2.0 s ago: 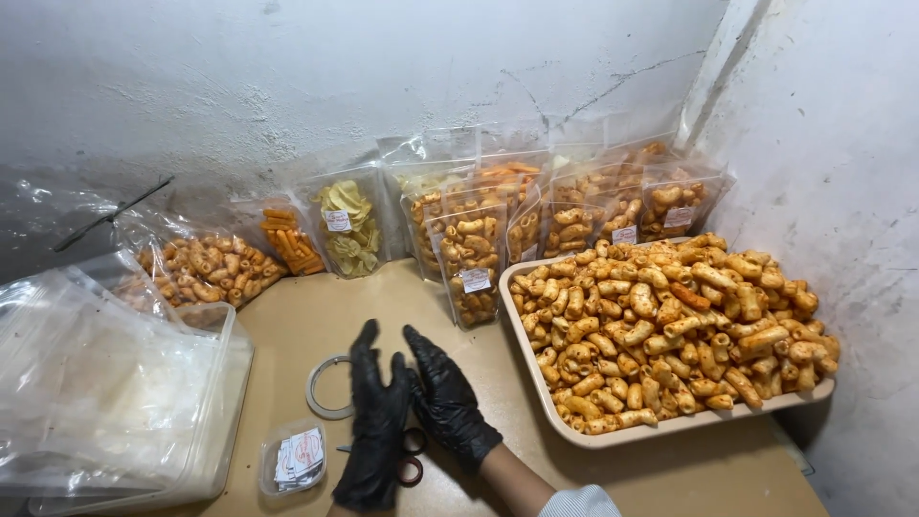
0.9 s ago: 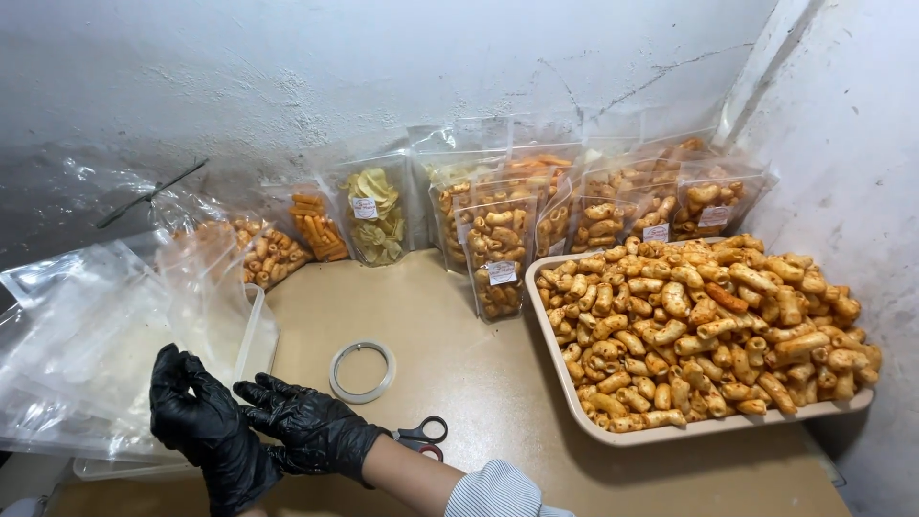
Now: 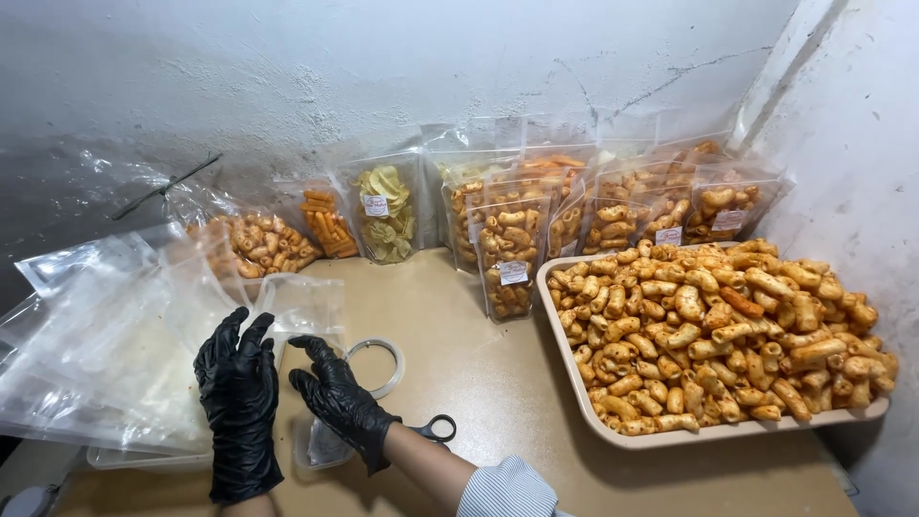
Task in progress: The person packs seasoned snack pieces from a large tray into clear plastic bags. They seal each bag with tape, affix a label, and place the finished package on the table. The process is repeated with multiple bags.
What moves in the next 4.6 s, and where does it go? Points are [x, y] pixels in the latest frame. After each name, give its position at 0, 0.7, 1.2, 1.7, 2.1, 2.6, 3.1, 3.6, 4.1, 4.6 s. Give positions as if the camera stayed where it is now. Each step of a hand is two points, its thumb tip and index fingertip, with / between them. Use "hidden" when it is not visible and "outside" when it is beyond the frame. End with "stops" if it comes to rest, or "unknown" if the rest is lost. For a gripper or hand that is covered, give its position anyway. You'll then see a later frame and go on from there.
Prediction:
clear plastic zip bag: [299, 327] [295, 306] [309, 298] [298, 291] [303, 286] [463, 270] [453, 290] [457, 290] [457, 290] [441, 291]
left hand: [259, 345]/[266, 318] [250, 335]/[255, 329] [223, 343]/[220, 305] [208, 344]/[206, 332] [237, 354]/[227, 316] [413, 329]/[424, 298] [449, 336]/[441, 316] [440, 336]/[431, 316] [444, 337]/[432, 313] [431, 346]/[426, 331]
right hand: [294, 374]/[291, 341] [315, 355]/[322, 323] [350, 322]/[357, 297] [298, 363]/[298, 313] [301, 362]/[302, 313] [462, 304]/[529, 273] [453, 348]/[447, 317] [447, 346]/[439, 316] [453, 343]/[440, 325] [452, 348]/[442, 325]

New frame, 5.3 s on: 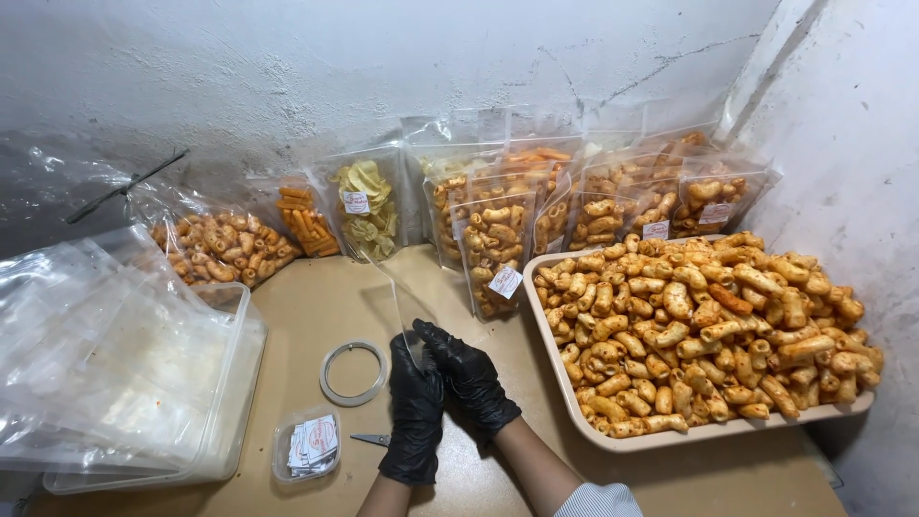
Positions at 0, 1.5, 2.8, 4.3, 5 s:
clear plastic zip bag: [398, 313] [371, 334] [425, 364] [487, 352] [486, 349]
left hand: [414, 343]/[419, 339] [398, 345]/[398, 318] [451, 432]/[463, 328] [523, 383]/[501, 315] [523, 375]/[496, 309]
right hand: [428, 360]/[420, 328] [428, 368]/[414, 350] [450, 364]/[443, 362] [562, 323]/[557, 299] [578, 293]/[568, 264]

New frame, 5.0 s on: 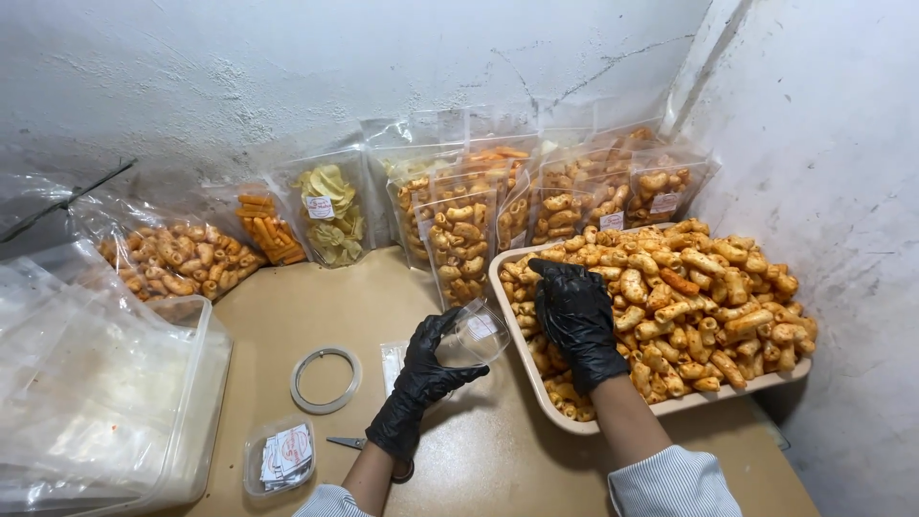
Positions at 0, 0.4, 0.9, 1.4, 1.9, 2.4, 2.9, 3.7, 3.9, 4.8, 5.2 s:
left hand: [491, 372]/[461, 310] [492, 374]/[462, 310] [493, 374]/[463, 313] [492, 372]/[462, 311] [491, 374]/[463, 311] [490, 374]/[462, 313] [492, 373]/[463, 312] [495, 376]/[466, 313] [494, 379]/[466, 315] [490, 389]/[465, 318] [490, 391]/[466, 317]
right hand: [539, 289]/[527, 261] [525, 302]/[517, 273] [514, 287]/[514, 276] [544, 296]/[530, 268] [543, 319]/[525, 290] [538, 301]/[532, 275] [537, 330]/[527, 305] [530, 297]/[518, 276] [540, 311]/[526, 265] [497, 318]/[499, 299] [541, 312]/[522, 283]

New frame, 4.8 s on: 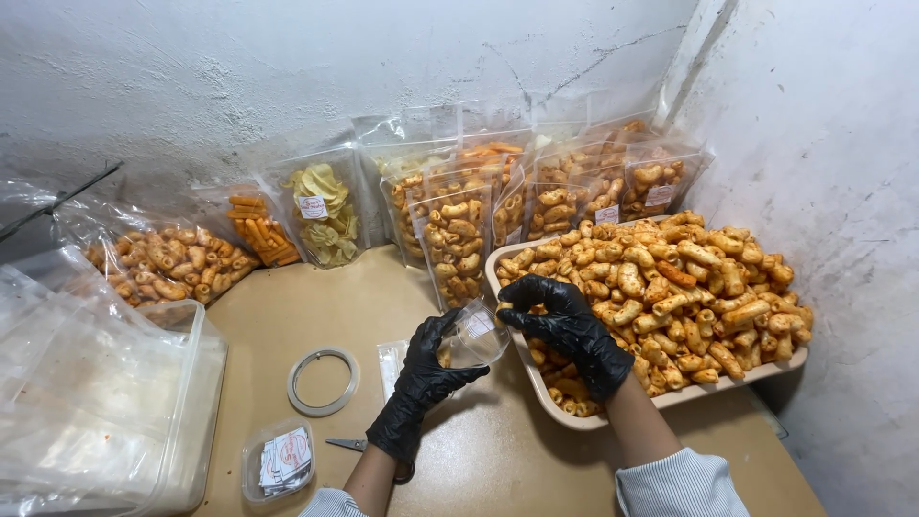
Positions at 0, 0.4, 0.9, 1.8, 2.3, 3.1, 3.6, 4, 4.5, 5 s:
left hand: [488, 386]/[461, 315] [488, 388]/[462, 314] [488, 385]/[461, 313] [483, 395]/[461, 315] [490, 372]/[461, 308] [490, 370]/[460, 310] [485, 372]/[457, 313] [484, 371]/[460, 317] [485, 369]/[464, 320] [488, 364]/[469, 322]
right hand: [493, 315]/[495, 295] [537, 308]/[517, 278] [529, 315]/[516, 281] [515, 302]/[508, 270] [536, 314]/[522, 288] [516, 291]/[515, 269] [539, 285]/[524, 253] [523, 304]/[501, 266] [521, 306]/[519, 283] [516, 302]/[513, 281]

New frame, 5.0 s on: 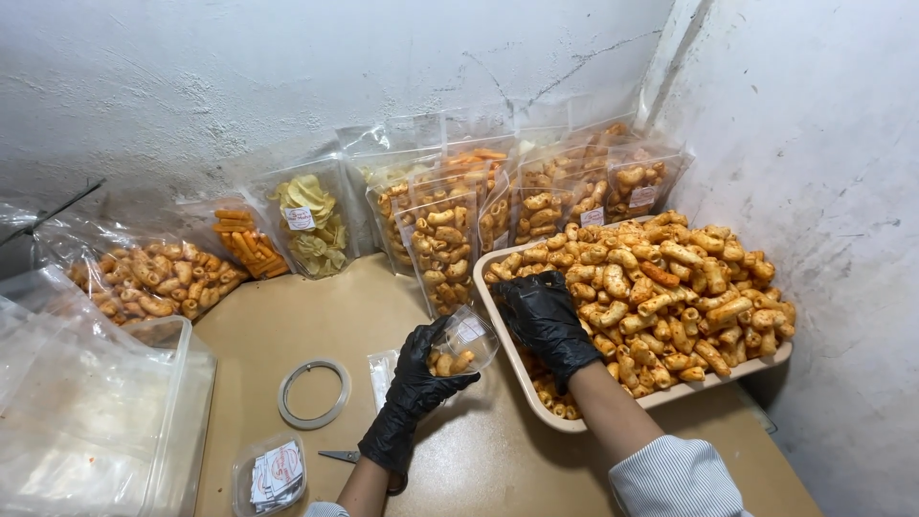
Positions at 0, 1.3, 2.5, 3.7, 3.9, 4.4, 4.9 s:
right hand: [501, 308]/[498, 287] [512, 316]/[509, 302] [511, 326]/[505, 305] [509, 331]/[507, 302] [509, 332]/[508, 302] [510, 335]/[508, 303] [508, 328]/[509, 310]

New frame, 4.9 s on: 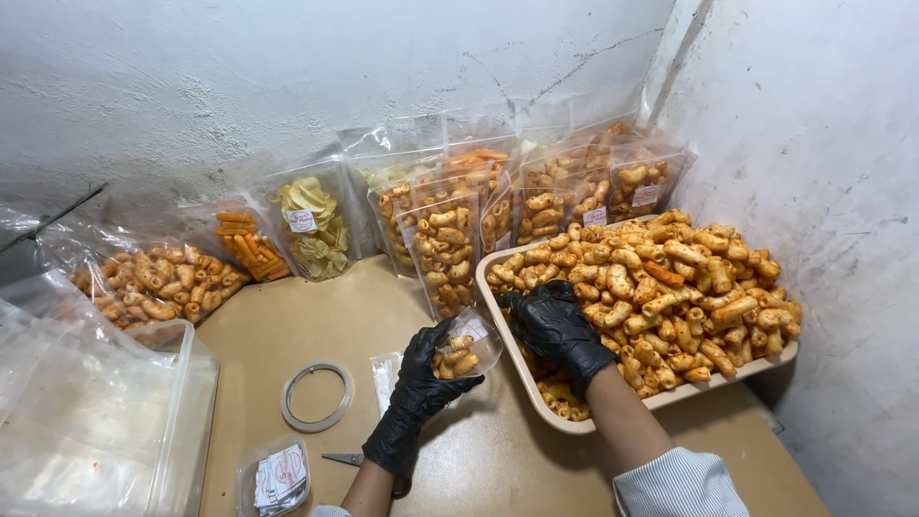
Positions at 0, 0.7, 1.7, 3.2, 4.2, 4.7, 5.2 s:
right hand: [512, 329]/[512, 311] [518, 312]/[515, 292] [518, 328]/[518, 318] [524, 335]/[524, 316] [515, 328]/[514, 308] stops

